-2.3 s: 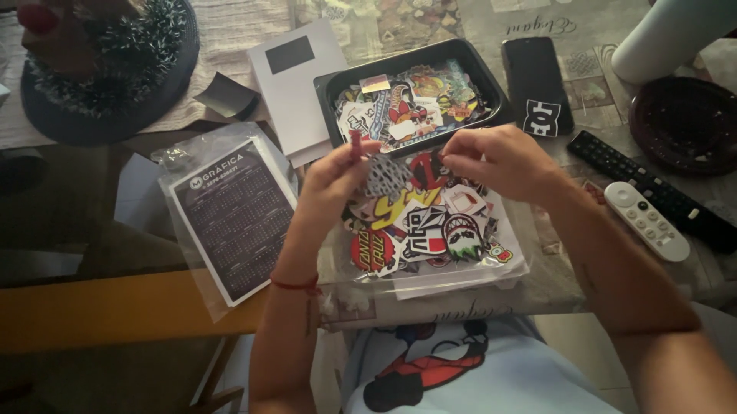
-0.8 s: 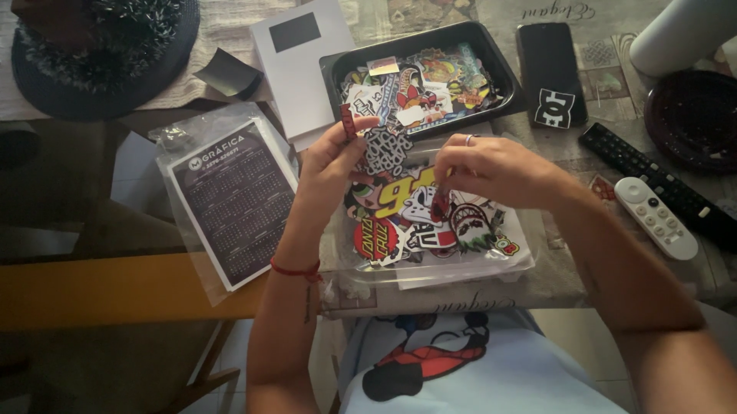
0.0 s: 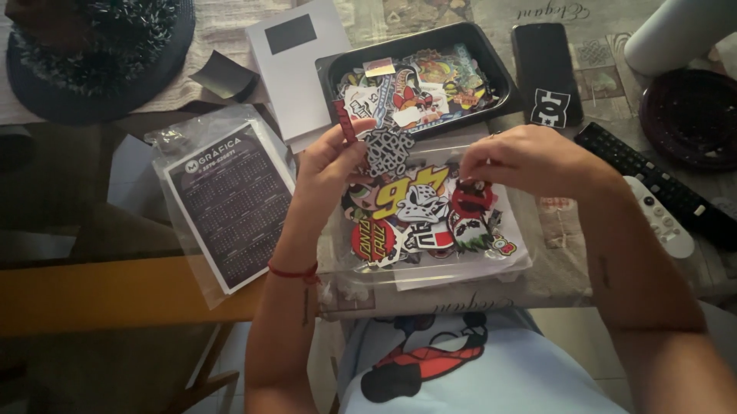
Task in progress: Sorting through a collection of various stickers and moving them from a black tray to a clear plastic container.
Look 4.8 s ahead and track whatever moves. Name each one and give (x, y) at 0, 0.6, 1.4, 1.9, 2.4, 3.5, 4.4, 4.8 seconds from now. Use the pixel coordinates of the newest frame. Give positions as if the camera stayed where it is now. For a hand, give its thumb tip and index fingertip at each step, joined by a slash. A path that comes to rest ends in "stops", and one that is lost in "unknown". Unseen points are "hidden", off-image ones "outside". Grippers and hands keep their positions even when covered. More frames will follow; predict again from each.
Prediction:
black and white lettering sticker: (388, 149) (420, 177) (423, 211) stops
small narrow red sticker: (344, 121) (364, 133) (386, 137) hidden hidden hidden hidden hidden
handful of assorted stickers: hidden hidden hidden hidden (423, 96) (439, 74) (405, 158) (397, 169)
small white-backed sticker: hidden hidden hidden hidden hidden (441, 88) (409, 181) (400, 185)
Hot Wheels flame sticker: hidden hidden hidden hidden hidden (427, 40) (386, 123) (384, 132)
left hand: (359, 148)/(369, 124) (376, 157)/(390, 134) (374, 169)/(390, 146) (398, 175)/(410, 167) (407, 182)/(401, 172) (405, 169)/(402, 164) (402, 166)/(398, 131) (402, 162)/(402, 148)
right hand: (468, 174)/(468, 169) (441, 167)/(440, 170) (453, 157)/(455, 160) (465, 133)/(467, 125) (427, 106)/(429, 84) (453, 62)/(444, 44) (431, 160)/(414, 126) (429, 161)/(416, 134)

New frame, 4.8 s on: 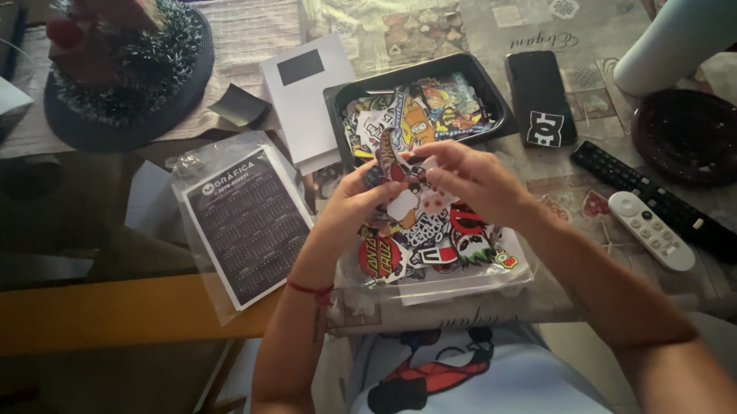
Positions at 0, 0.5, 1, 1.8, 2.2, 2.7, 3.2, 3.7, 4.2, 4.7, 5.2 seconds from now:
handful of assorted stickers: (400, 190) (392, 184) (386, 182) (380, 172) (380, 174) (392, 187) (393, 183) (392, 184) (395, 180) (401, 189) (399, 181)
pig in red hat sticker: (433, 201) (427, 191) (433, 188) (437, 252) (438, 258) (438, 258) (438, 258) (438, 258) hidden hidden hidden
small white-backed sticker: (402, 205) (394, 198) (388, 193) (379, 183) (380, 184) (400, 201) (401, 207) (414, 221) (440, 261) stops
Powerpuff Girl sticker: hidden hidden (391, 169) (380, 158) (380, 160) (403, 173) (403, 174) (400, 181) (400, 178) (414, 183) (421, 175)
white rectangular sticker with red print: hidden hidden hidden (409, 166) (411, 168) (416, 168) (421, 169) (425, 169) (426, 172) (419, 166) (412, 160)
Hot Wheels flame sticker: (386, 155) (376, 150) (366, 147) (352, 139) (353, 139) (382, 153) (380, 152) (376, 149) (375, 147) (397, 155) (392, 150)
left hand: (403, 183)/(403, 170) (395, 176)/(394, 166) (387, 171)/(386, 162) (379, 165)/(380, 158) (380, 166)/(381, 154) (399, 180)/(401, 168) (392, 179)/(391, 157) (383, 175)/(385, 158) (383, 173)/(386, 161) (403, 189)/(406, 181) (401, 191)/(401, 173)
right hand: (430, 182)/(416, 157) (422, 202)/(418, 171) (438, 185)/(437, 187) (426, 233)/(424, 231) (430, 245)/(426, 245) (407, 211)/(400, 183) (403, 217)/(401, 197) (415, 217)/(423, 219) (430, 240)/(438, 230) (418, 200)/(423, 165) (440, 170)/(441, 164)

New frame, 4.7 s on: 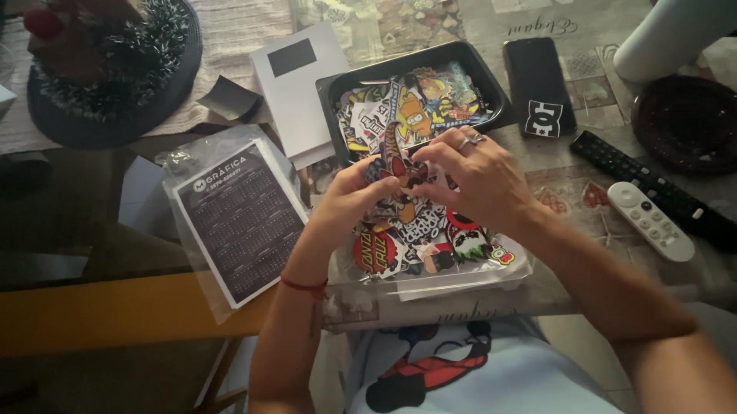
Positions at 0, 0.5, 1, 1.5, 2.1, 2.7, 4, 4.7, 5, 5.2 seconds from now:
handful of assorted stickers: (396, 182) (394, 174) (371, 155) (374, 157) (378, 161) (383, 172) stops
Powerpuff Girl sticker: (410, 176) (416, 167) (429, 189) (439, 222) (456, 219) stops
white rectangular sticker with red print: (414, 158) (407, 152) (399, 145) (401, 147) (404, 151) (413, 163) hidden hidden hidden hidden
Hot Wheels flame sticker: (391, 147) (386, 142) (346, 123) (349, 126) (354, 128) (364, 135) stops
dark blue figure sticker: hidden (368, 168) (335, 152) (337, 154) (343, 156) (350, 159) stops
green monster sticker: hidden hidden (377, 162) (380, 163) (383, 167) (389, 175) stops
left hand: (399, 182)/(402, 174) (396, 184)/(396, 166) (365, 160)/(364, 149) (367, 156)/(365, 147) (372, 161)/(370, 144) (379, 168)/(379, 148) (385, 170)/(384, 157) (383, 167)/(382, 152) stops
right hand: (414, 192)/(419, 157) (436, 161)/(437, 155) (444, 181)/(435, 175) (450, 211)/(441, 204) (458, 210)/(454, 196) (435, 204)/(439, 200) (417, 256)/(415, 223) (419, 249)/(418, 225) (415, 225)/(420, 220) (414, 248)/(414, 247)

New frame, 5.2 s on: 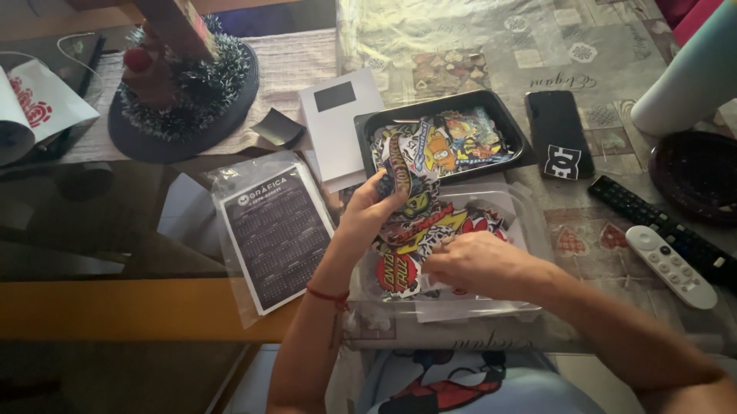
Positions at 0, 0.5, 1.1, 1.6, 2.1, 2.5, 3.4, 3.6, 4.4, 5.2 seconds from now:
handful of assorted stickers: (411, 197) (411, 206) (422, 208) (424, 214) (422, 215) (427, 222) (411, 210) (416, 219) (407, 204) (431, 228)
Hot Wheels flame sticker: (398, 167) (408, 175) (425, 183) (431, 187) (432, 183) (446, 197) (475, 245) (475, 238) stops
small black and white label sticker: hidden hidden hidden hidden hidden hidden (418, 170) (433, 182) (479, 199) (471, 255)
dark blue figure sticker: (385, 185) (392, 191) (403, 200) (404, 204) (405, 203) (412, 213) (396, 194) (407, 204) (392, 188) (422, 212)
green monster sticker: (417, 204) (422, 211) (429, 224) (431, 228) (427, 227) (436, 236) (421, 212) (426, 225) (416, 207) (437, 239)
left hand: (413, 194)/(415, 179) (418, 207)/(416, 200) (427, 213)/(428, 207) (430, 219)/(427, 217) (428, 218)/(425, 218) (433, 227)/(430, 226) (419, 205)/(416, 203) (427, 220)/(424, 217) (415, 199)/(412, 197) (427, 225)/(429, 224)
right hand: (437, 274)/(436, 272) (440, 235)/(442, 221) (445, 221)/(451, 200) (446, 219)/(446, 210) (459, 199)/(457, 192) (452, 199)/(441, 168) (484, 221)/(481, 222) (485, 210)/(480, 209) (481, 202)/(470, 196) (442, 218)/(436, 180)

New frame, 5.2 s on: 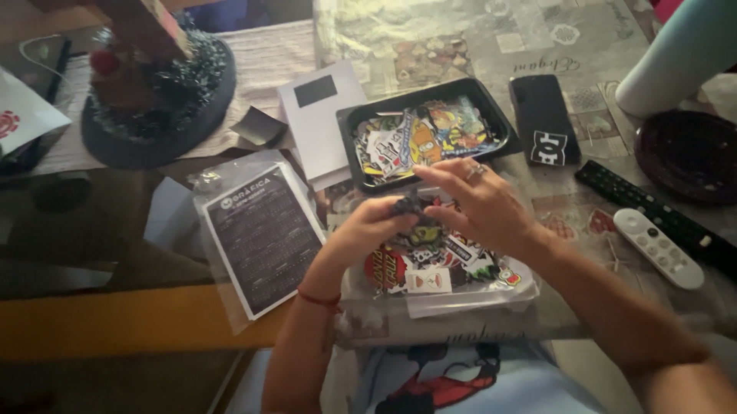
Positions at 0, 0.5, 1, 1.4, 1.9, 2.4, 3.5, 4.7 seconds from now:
handful of assorted stickers: (417, 223) (422, 231) (423, 226) (414, 217) (401, 195) (411, 206) (404, 192) (420, 206)
dark blue figure sticker: (408, 207) (417, 221) (425, 210) (448, 193) (473, 253) (475, 260) stops
green monster sticker: (424, 233) (426, 245) (427, 238) (418, 220) (405, 195) (415, 206) (405, 191) (421, 204)
left hand: (413, 220)/(416, 218) (420, 231)/(424, 229) (420, 231)/(424, 219) (412, 221)/(419, 195) (397, 199)/(399, 176) (408, 212)/(415, 188) (398, 192)/(399, 171) (417, 220)/(424, 197)
right hand: (427, 212)/(419, 173) (424, 211)/(427, 205) (442, 191)/(443, 188) (464, 176)/(459, 172) (459, 237)/(457, 225) (443, 196)/(438, 176) (434, 194)/(429, 166) (433, 205)/(438, 188)

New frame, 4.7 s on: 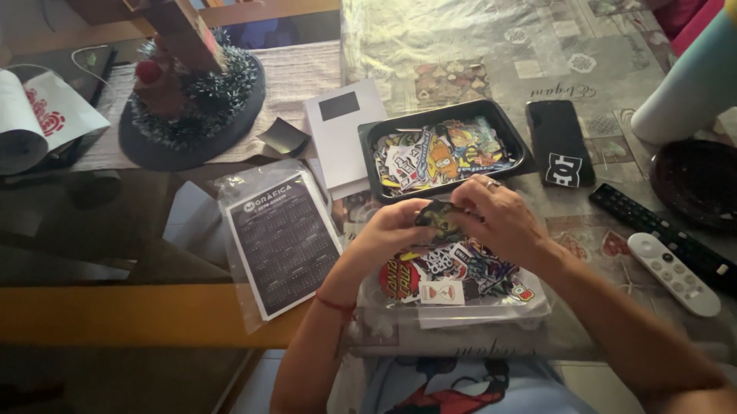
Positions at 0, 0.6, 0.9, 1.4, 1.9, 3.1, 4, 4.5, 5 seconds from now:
handful of assorted stickers: (438, 221) (438, 220) (416, 213) (410, 203) (413, 203) (417, 202) (427, 210) (431, 209) hidden
green monster sticker: (439, 219) (451, 200) (455, 210) (430, 270) stops
Dunlop logo sticker: hidden (444, 224) (423, 219) (420, 193) (423, 193) (442, 218) (455, 250) stops
dark purple character sticker: hidden hidden hidden hidden hidden (418, 200) (428, 209) (435, 207) (448, 201)
left hand: (435, 234)/(443, 211) (433, 229)/(437, 208) (420, 217)/(424, 191) (410, 201)/(409, 173) (411, 202)/(412, 176) (416, 213)/(420, 187) (424, 224)/(431, 201) (425, 226)/(430, 201) (401, 203)/(402, 182)
right hand: (451, 221)/(456, 204) (469, 200)/(462, 191) (470, 204)/(465, 197) (444, 262)/(438, 253) (446, 238)/(449, 236) (471, 210)/(467, 216) (449, 218)/(445, 199) (461, 210)/(446, 197) (479, 202)/(469, 191)

